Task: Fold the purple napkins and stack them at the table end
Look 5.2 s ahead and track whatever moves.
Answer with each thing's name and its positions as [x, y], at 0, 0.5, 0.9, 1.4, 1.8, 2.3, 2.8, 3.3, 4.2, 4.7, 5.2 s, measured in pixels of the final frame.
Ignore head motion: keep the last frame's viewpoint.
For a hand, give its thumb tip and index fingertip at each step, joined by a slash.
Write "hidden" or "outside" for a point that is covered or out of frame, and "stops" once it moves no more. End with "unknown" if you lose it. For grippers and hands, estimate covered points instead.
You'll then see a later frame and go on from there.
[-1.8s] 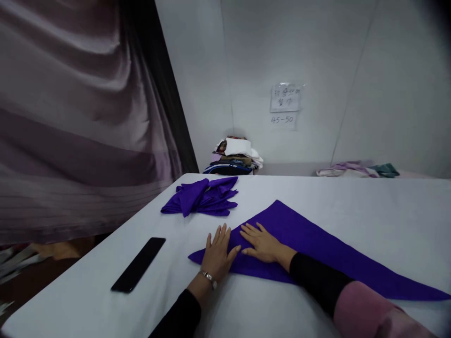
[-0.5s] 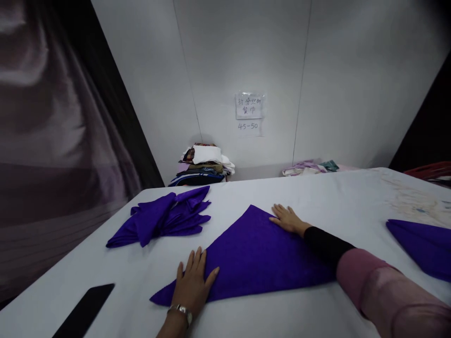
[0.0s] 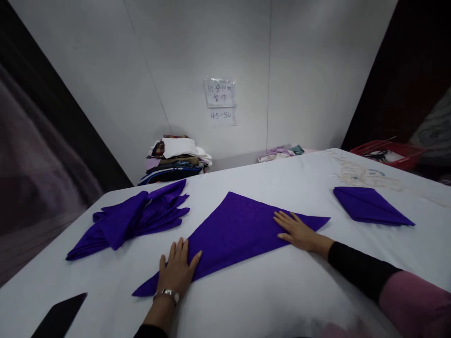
right hand: [279, 236]/[272, 218] [273, 254]/[266, 228] [270, 267]/[261, 238] [315, 233]/[310, 214] [260, 245]/[250, 225] [255, 244]/[245, 224] [240, 242]/[230, 224] [223, 232]/[217, 217] [228, 206]/[229, 195] [210, 242]/[208, 228] [212, 245]/[208, 229]

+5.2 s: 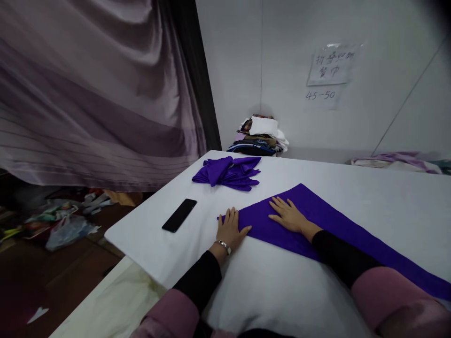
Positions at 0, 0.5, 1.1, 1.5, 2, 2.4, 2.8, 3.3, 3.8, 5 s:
purple triangular napkin: [310, 228] [312, 229] [308, 225] [305, 225] [306, 226] [307, 225] [305, 226] [304, 218] stops
left hand: [249, 226]/[238, 211] [225, 221]/[225, 217] [221, 216]/[221, 219] [221, 218]/[220, 222] [220, 220]/[218, 222] [219, 217]/[217, 222] [220, 219]/[218, 222] [242, 210]/[243, 202] unknown

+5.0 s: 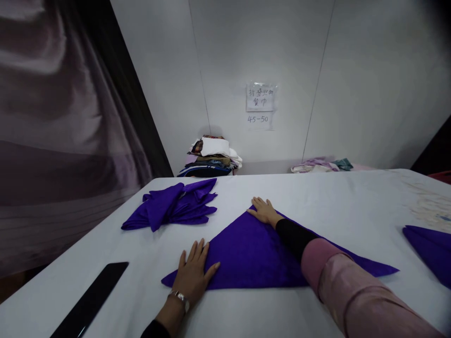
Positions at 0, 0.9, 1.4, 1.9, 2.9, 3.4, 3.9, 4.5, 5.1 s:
left hand: [217, 263]/[208, 243] [230, 260]/[229, 240] [236, 263]/[236, 244] unknown
right hand: [248, 210]/[250, 201] [257, 280]/[255, 246] [321, 273]/[317, 245] [347, 269]/[343, 242] [283, 278]/[274, 246] [311, 238]/[307, 221] [269, 225]/[269, 212] [255, 211]/[258, 201] [253, 216]/[254, 205]

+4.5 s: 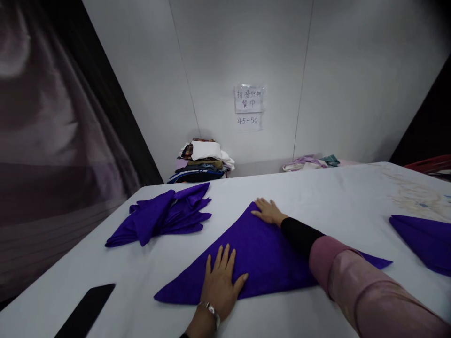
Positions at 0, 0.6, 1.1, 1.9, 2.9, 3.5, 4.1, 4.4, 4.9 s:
purple triangular napkin: [256, 255] [256, 255] [256, 255] [256, 255] [270, 263] [269, 262] [262, 258] stops
left hand: [245, 274]/[237, 250] [247, 275]/[237, 250] [240, 278]/[228, 252] [198, 317]/[179, 296] [158, 300]/[161, 305] [160, 306]/[159, 314] [208, 271]/[205, 253] [221, 274]/[216, 252] [221, 274]/[214, 252]
right hand: [251, 213]/[253, 203] [249, 219]/[250, 207] [240, 261]/[235, 239] unknown

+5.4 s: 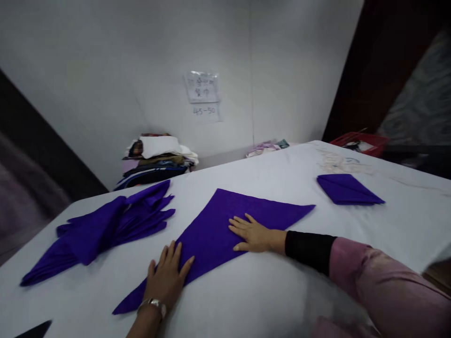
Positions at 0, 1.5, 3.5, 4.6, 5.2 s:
purple triangular napkin: [218, 228] [218, 228] [238, 237] [232, 236] [232, 236]
right hand: [235, 249]/[228, 225] [280, 218]/[276, 204] [287, 225]/[278, 218] [217, 265]/[208, 238] [244, 220]/[238, 205]

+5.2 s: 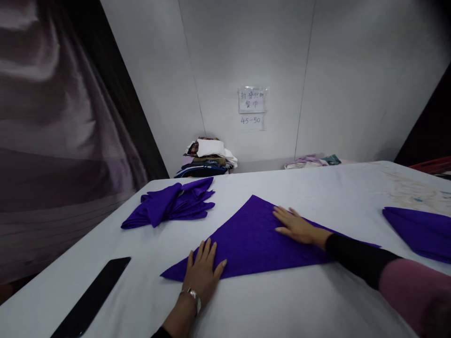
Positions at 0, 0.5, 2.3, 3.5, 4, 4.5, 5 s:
right hand: [278, 230]/[272, 213] [259, 199]/[263, 193] [359, 259]/[352, 234] [288, 279]/[277, 251] [288, 280]/[276, 251] [288, 279]/[275, 251] [284, 271]/[273, 244]

